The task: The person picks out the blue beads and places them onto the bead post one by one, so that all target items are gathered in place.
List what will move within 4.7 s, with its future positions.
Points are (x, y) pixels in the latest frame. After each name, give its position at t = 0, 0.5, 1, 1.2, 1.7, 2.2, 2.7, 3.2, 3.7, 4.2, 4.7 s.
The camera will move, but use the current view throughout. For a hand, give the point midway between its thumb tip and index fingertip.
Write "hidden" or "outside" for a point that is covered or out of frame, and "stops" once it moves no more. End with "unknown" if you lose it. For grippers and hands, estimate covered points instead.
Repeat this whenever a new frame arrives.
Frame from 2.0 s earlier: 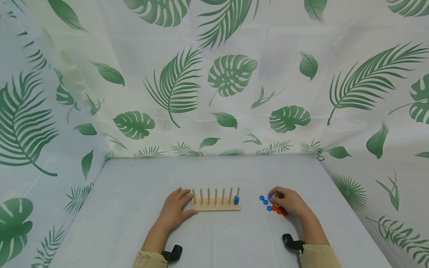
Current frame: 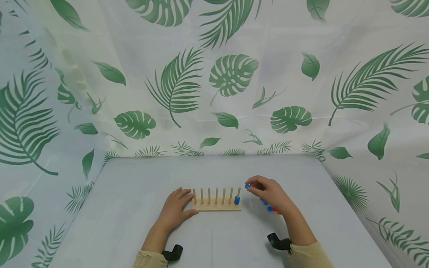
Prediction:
blue bead: (247, 185) (240, 186) (239, 189) (238, 190) (237, 195) stops
blue bead: (270, 208) (270, 208) (270, 208) (270, 208) (270, 208) (270, 208) (270, 208) (270, 208) (270, 209) (270, 201) (272, 196)
right hand: (254, 186) (247, 186) (246, 188) (245, 190) (244, 194) (244, 196) (247, 195) (269, 191) (274, 200) (276, 197) (278, 194)

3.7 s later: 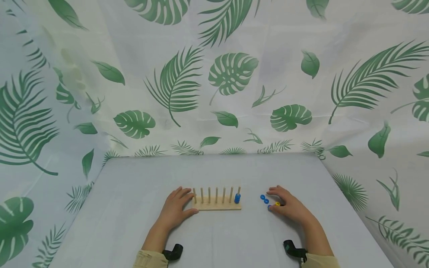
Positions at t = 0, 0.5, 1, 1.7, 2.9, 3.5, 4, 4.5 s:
blue bead: (270, 208) (270, 200) (272, 195) (271, 194) (266, 183) (246, 184) (239, 187) (239, 189)
right hand: (274, 199) (276, 196) (278, 193) (277, 192) (271, 183) (252, 184) (246, 187) (245, 190)

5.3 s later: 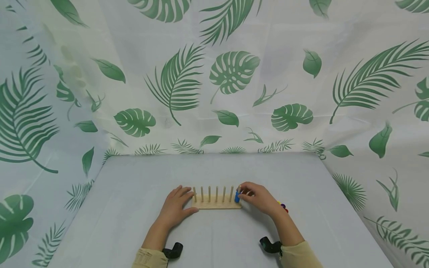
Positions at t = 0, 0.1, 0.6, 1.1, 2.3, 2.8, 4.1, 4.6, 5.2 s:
blue bead: (265, 198) (265, 198) (265, 198) (265, 198) (266, 194) (266, 194) (245, 183) (240, 185) (239, 188)
right hand: (244, 194) (244, 194) (255, 187) (270, 191) (272, 194) (272, 194) (251, 185) (246, 186) (245, 190)

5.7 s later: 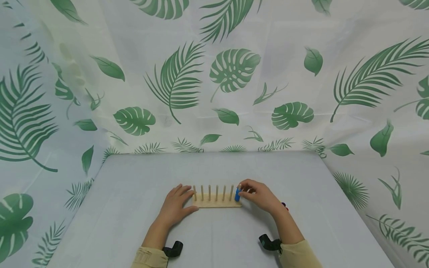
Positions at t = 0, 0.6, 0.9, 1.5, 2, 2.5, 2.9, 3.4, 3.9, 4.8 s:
blue bead: (261, 193) (261, 193) (261, 193) (261, 193) (261, 193) (261, 193) (261, 194) (261, 192) (257, 185) (241, 184)
right hand: (244, 191) (254, 189) (270, 189) (288, 196) (278, 193) (270, 192) (268, 193) (268, 192) (264, 186) (248, 184)

